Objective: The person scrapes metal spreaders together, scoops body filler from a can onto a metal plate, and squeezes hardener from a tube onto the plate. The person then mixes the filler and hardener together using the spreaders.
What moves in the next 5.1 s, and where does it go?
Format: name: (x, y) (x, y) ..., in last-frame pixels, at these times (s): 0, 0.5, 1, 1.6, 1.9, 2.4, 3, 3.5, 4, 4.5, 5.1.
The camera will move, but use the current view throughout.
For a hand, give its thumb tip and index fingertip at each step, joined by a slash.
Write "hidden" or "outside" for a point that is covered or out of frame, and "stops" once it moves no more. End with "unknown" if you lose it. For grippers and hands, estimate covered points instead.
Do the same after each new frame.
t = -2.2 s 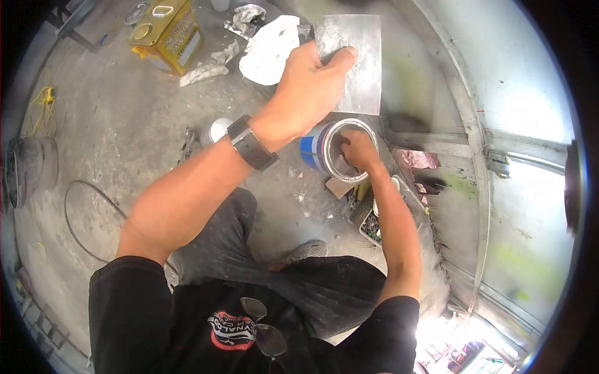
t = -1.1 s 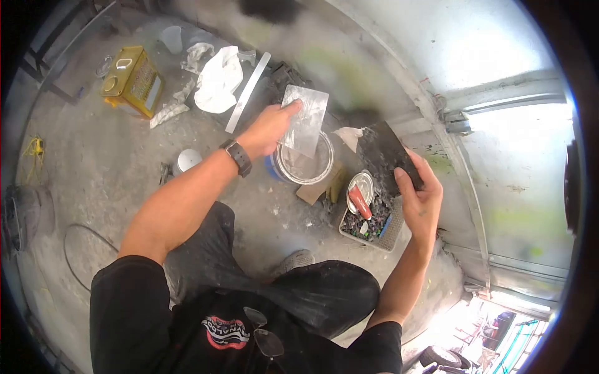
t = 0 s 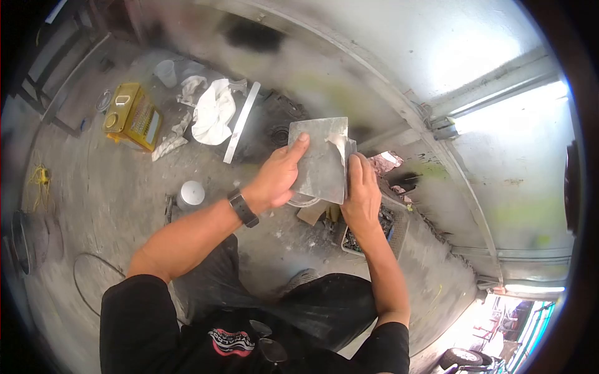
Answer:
light metal mixing plate: (319, 159) (313, 142) (324, 157) (312, 136) (326, 138) (330, 152) (328, 140) (342, 181) (324, 157) (327, 162) (322, 163)
dark metal spreader: (352, 154) (366, 163) (373, 175) (331, 203) (378, 178) (376, 171) (381, 186) (392, 163) (357, 138) (359, 140) (354, 146)
red hardener tube: (356, 217) (356, 217) (356, 217) (356, 217) (356, 217) (356, 217) hidden hidden (355, 213) (385, 203) (388, 214)
left hand: (304, 134)/(323, 146) (297, 118)/(318, 131) (312, 134)/(304, 166) (292, 116)/(307, 134) (313, 120)/(329, 123) (325, 143)/(323, 163) (323, 135)/(333, 131) (342, 168)/(348, 168) (321, 145)/(329, 147) (328, 151)/(333, 153) (324, 150)/(329, 152)
right hand: (349, 184)/(350, 155) (374, 177)/(370, 163) (375, 189)/(369, 162) (340, 213)/(325, 191) (374, 199)/(381, 163) (378, 189)/(371, 159) (374, 205)/(386, 168) (399, 172)/(385, 155) (358, 217)/(360, 214) (395, 194)/(388, 189) (405, 186)/(377, 179)

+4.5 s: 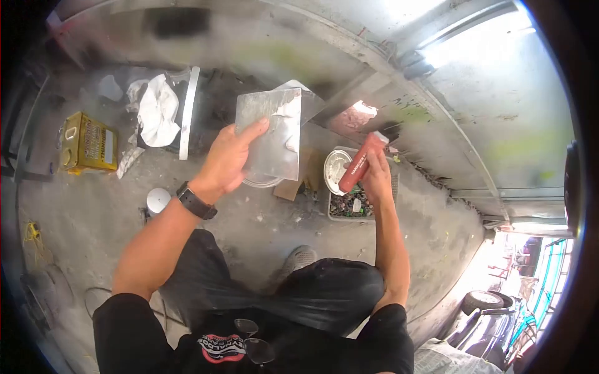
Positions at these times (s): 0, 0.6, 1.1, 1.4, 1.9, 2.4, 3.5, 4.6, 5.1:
light metal mixing plate: (270, 134) (263, 137) (254, 131) (249, 128) (258, 131) (267, 136) (281, 147) (300, 181) (287, 163)
dark metal spreader: (304, 98) (298, 107) (291, 102) (283, 100) hidden hidden (284, 90) hidden hidden
red hardener tube: (362, 163) (364, 178) (321, 183) (345, 195) (364, 238) (401, 228) (333, 210) (368, 217) (355, 200)
left hand: (266, 121)/(277, 121) (258, 122)/(270, 122) (247, 116)/(257, 118) (242, 113)/(253, 114) (252, 119)/(261, 118) (262, 123)/(274, 122) (276, 141)/(285, 134) (298, 160)/(311, 166) (281, 143)/(293, 145)
right hand: (372, 150)/(363, 146) (379, 140)/(342, 139) (325, 154)/(311, 157) (349, 165)/(331, 169) (383, 232)/(356, 224) (413, 233)/(402, 200) (330, 217)/(324, 183) (353, 229)/(356, 196) (372, 188)/(348, 181)

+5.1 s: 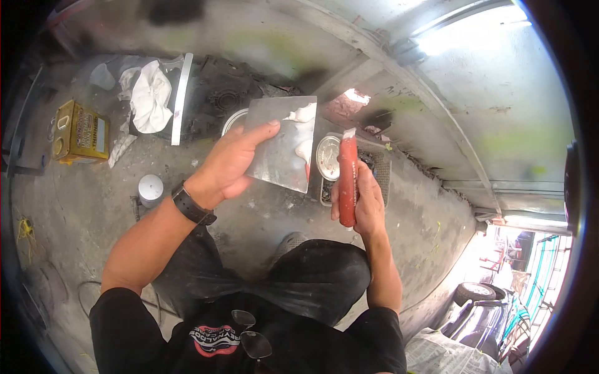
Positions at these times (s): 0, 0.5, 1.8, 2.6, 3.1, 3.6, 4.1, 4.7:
light metal mixing plate: (281, 141) (286, 145) (290, 156) (291, 157) (293, 159) (289, 148) (295, 154) (297, 156)
dark metal spreader: hidden hidden hidden hidden hidden (295, 98) (307, 108) (307, 110)
red hardener tube: (348, 180) (379, 185) (346, 197) (336, 201) (335, 203) (367, 192) (336, 201) (332, 200)
left hand: (275, 121)/(286, 124) (282, 125)/(292, 126) (289, 137)/(295, 144) (291, 142)/(296, 141) (293, 143)/(297, 141) (288, 134)/(294, 134) (294, 139)/(301, 138) (297, 139)/(303, 139)
right hand: (366, 167)/(341, 162) (384, 179)/(367, 183) (335, 185)/(331, 181) (323, 193)/(318, 192) (323, 195)/(317, 194) (364, 171)/(357, 173) (331, 192)/(325, 193) (329, 192)/(320, 192)

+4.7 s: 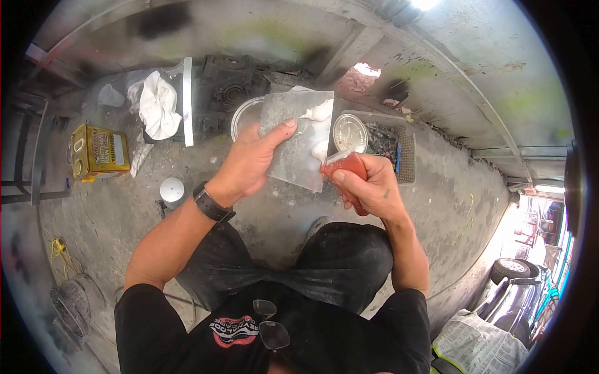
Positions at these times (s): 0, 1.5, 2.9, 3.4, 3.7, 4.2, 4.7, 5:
light metal mixing plate: (297, 138) (311, 128) (237, 76) (235, 78) (248, 85) (248, 90) (261, 92) (239, 81)
dark metal spreader: (299, 89) (327, 69) (315, 102) (356, 91) (312, 113) (334, 103) (304, 132) (343, 119)
left hand: (292, 120)/(302, 120) (300, 120)/(303, 114) (220, 73)/(248, 62) (229, 81)/(250, 86) (246, 85)/(262, 100) (240, 80)/(260, 81) (255, 95)/(261, 114) (229, 76)/(247, 73)
right hand: (335, 172)/(328, 173) (453, 171)/(396, 159) (328, 133)/(299, 75) (358, 127)/(341, 69) (326, 146)/(298, 109) (330, 140)/(301, 101) (310, 175)/(275, 151) (349, 147)/(311, 96)

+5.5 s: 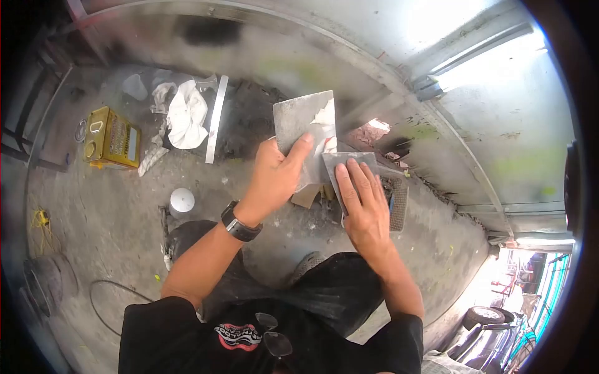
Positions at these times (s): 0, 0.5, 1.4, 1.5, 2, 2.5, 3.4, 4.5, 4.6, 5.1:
light metal mixing plate: (306, 136) (313, 142) (299, 125) (291, 122) (303, 136) (310, 138) (312, 142) (304, 136) (308, 138) (312, 141)
dark metal spreader: (350, 176) (350, 168) (334, 198) (360, 183) (365, 164) (355, 158) (344, 182) (361, 174) (377, 169) (374, 174)
left hand: (309, 139)/(315, 141) (312, 137)/(319, 148) (297, 123)/(305, 133) (288, 114)/(301, 115) (304, 135)/(309, 150) (311, 138)/(316, 153) (312, 145)/(308, 161) (306, 132)/(313, 146) (307, 138)/(312, 149) (312, 136)/(320, 142)
right hand: (361, 196)/(349, 164) (359, 198)/(339, 171) (351, 217)/(326, 200) (365, 208)/(352, 183) (369, 190)/(363, 158) (361, 192)/(351, 161) (340, 211)/(323, 186) (356, 203)/(347, 171) (359, 198)/(353, 166) (372, 196)/(368, 160)

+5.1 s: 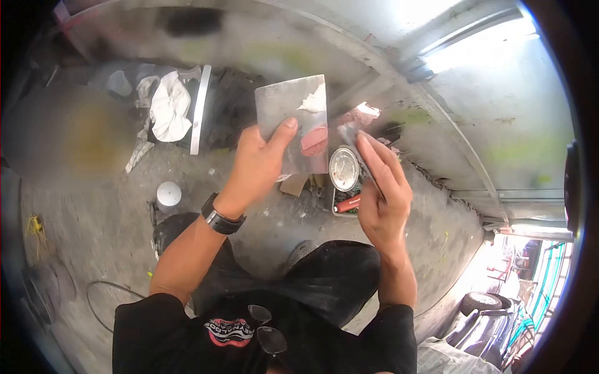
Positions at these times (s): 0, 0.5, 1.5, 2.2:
light metal mixing plate: (293, 125) (283, 119) (304, 129) (290, 122)
dark metal spreader: (360, 157) (351, 152) (349, 142) hidden
left hand: (292, 120)/(302, 125) (280, 118)/(291, 127) (301, 130)/(302, 144) (283, 113)/(298, 116)
right hand: (360, 181)/(353, 142) (350, 184)/(337, 150) (355, 173)/(337, 144) (343, 184)/(325, 151)

